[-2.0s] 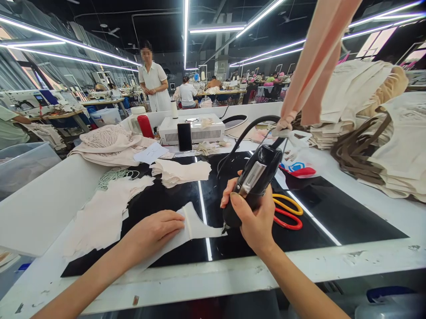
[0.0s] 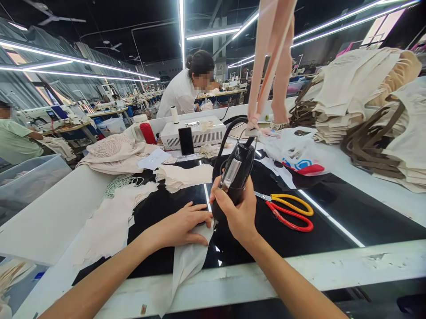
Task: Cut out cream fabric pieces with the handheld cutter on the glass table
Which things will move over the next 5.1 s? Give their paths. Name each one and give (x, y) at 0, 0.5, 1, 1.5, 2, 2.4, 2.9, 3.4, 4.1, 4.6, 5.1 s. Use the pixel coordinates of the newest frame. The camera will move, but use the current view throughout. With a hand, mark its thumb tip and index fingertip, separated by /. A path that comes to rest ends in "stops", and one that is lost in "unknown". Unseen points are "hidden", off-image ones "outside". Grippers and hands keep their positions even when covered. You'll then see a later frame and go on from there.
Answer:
black handheld electric cutter: (234, 175) (233, 174) (231, 174) (231, 179) (230, 185) (236, 181) (241, 182) (251, 184) (259, 190) (240, 174) (218, 164)
cream fabric piece: (189, 257) (187, 259) (187, 259) (187, 261) (187, 262) (187, 266) (193, 246) (192, 248) (191, 251) (196, 253) (197, 254)
left hand: (209, 246)/(210, 233) (206, 246)/(209, 233) (205, 246)/(209, 232) (206, 250)/(214, 229) (205, 251)/(216, 223) (194, 238)/(195, 238) (190, 239)/(201, 242) (201, 219)/(207, 220) (197, 226)/(203, 226) (196, 226)/(203, 230) (197, 226)/(204, 229)
right hand: (212, 187)/(224, 180) (210, 185)/(222, 179) (210, 185)/(220, 181) (208, 192)/(217, 186) (204, 198)/(213, 191) (210, 194)/(222, 186) (217, 194)/(227, 187) (225, 197)/(234, 182) (231, 205)/(239, 188) (217, 183)/(230, 170) (198, 176)/(211, 165)

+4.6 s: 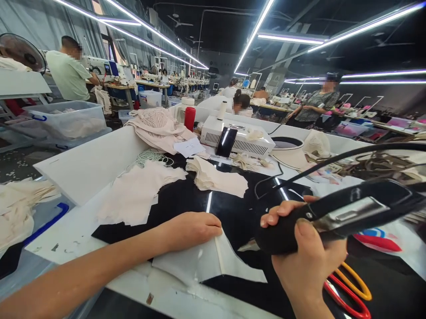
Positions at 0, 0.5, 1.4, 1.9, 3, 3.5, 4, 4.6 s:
black handheld electric cutter: (333, 217) (295, 189) (303, 198) (315, 199) (297, 204) (296, 212) (335, 227) (338, 237)
cream fabric piece: (205, 260) (205, 261) (206, 259) (206, 259) (208, 264) (212, 259) (211, 257) (194, 243)
left hand: (214, 232)/(218, 239) (215, 233)/(220, 239) (211, 234)/(218, 242) (211, 233)/(222, 241) (214, 249)/(224, 251) (214, 251)/(225, 252) (210, 244)/(225, 247) (226, 260)/(236, 264)
right hand: (289, 213)/(306, 203) (258, 189)/(272, 183) (264, 198)/(279, 190) (272, 199)/(287, 191) (264, 205)/(279, 199) (268, 209)/(281, 204) (301, 226)/(314, 216) (303, 234)/(319, 222)

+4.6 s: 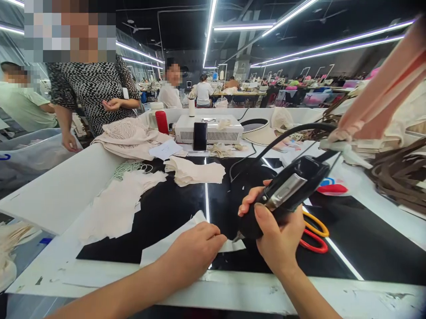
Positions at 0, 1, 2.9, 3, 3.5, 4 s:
black handheld electric cutter: (285, 195) (270, 192) (272, 165) stops
cream fabric piece: (183, 237) (182, 236) (194, 231) (189, 231) (191, 185) (197, 172)
left hand: (214, 244)/(224, 245) (209, 249)/(223, 247) (209, 212)/(209, 202) (204, 209)/(199, 193) (183, 169)/(176, 163) (185, 159)/(181, 157)
right hand: (252, 200)/(265, 187) (238, 198)/(252, 188) unknown

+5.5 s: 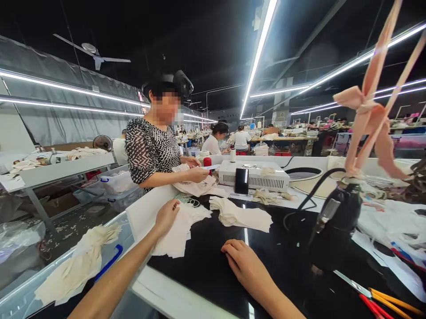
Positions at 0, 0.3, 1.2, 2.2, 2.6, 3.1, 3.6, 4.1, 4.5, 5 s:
cream fabric piece: (176, 226) (177, 227) (194, 290) (209, 285) (219, 271) (237, 259) (243, 260) (232, 266) (230, 260) (229, 256)
left hand: (183, 205)/(180, 202) (184, 202)/(182, 199) (201, 269)/(211, 254) (219, 253)/(222, 239) (224, 244)/(236, 235) (257, 298)/(252, 276) (251, 299)/(245, 282) (216, 288)/(219, 270) (211, 255)/(206, 267) (255, 291)/(253, 288)
right hand: (229, 251)/(221, 254) (231, 251)/(223, 253) (221, 254)/(218, 247) (209, 314)/(221, 313) unknown

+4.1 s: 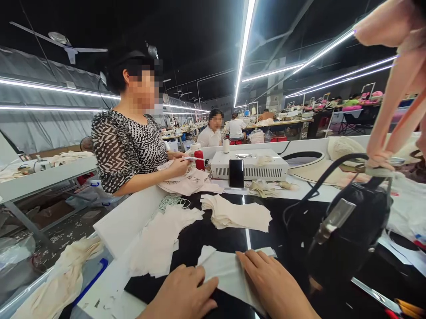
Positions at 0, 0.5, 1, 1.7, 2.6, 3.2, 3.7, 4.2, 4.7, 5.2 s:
black handheld electric cutter: (347, 235) (347, 235) (347, 235) (355, 251) (343, 256) (346, 264) (348, 265) stops
cream fabric piece: (228, 273) (225, 270) (225, 264) (228, 270) (228, 274) stops
left hand: (211, 302)/(213, 282) (200, 270)/(195, 284) (253, 311)/(251, 306) (259, 305)/(266, 318) (266, 314)/outside (269, 310)/outside (270, 305)/(272, 308) (266, 309)/outside (267, 312)/outside (264, 314)/outside
right hand: (259, 268)/(238, 256) (266, 275)/(239, 262) unknown

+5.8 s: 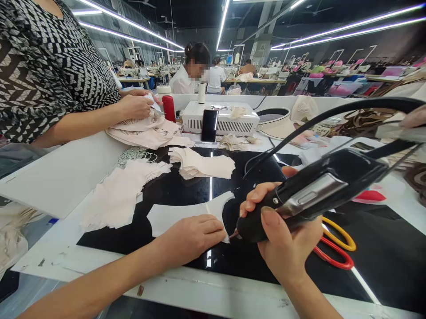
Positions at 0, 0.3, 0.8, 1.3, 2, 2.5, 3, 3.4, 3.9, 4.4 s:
black handheld electric cutter: (311, 195) (304, 193) (298, 193) (303, 206) (319, 178) (318, 178) (326, 176) (327, 181) (328, 186) (337, 187)
cream fabric piece: (190, 215) (189, 215) (190, 214) (193, 220) (186, 238) stops
left hand: (218, 235)/(226, 239) (217, 235)/(225, 237) (217, 236)/(226, 238) (215, 246)/(225, 249) (234, 237)/(242, 235) (233, 237)/(238, 228) (232, 237)/(238, 229) (233, 238)/(240, 229) (226, 227)/(237, 227) (218, 230)/(228, 237)
right hand: (261, 203)/(278, 179) (256, 201)/(276, 176) (252, 199)/(269, 187) (250, 210)/(275, 195) (270, 184)/(294, 180) (268, 183)/(295, 178) (273, 182)/(297, 175) (274, 183)/(296, 179) (273, 189)/(299, 181) (280, 193)/(312, 167)

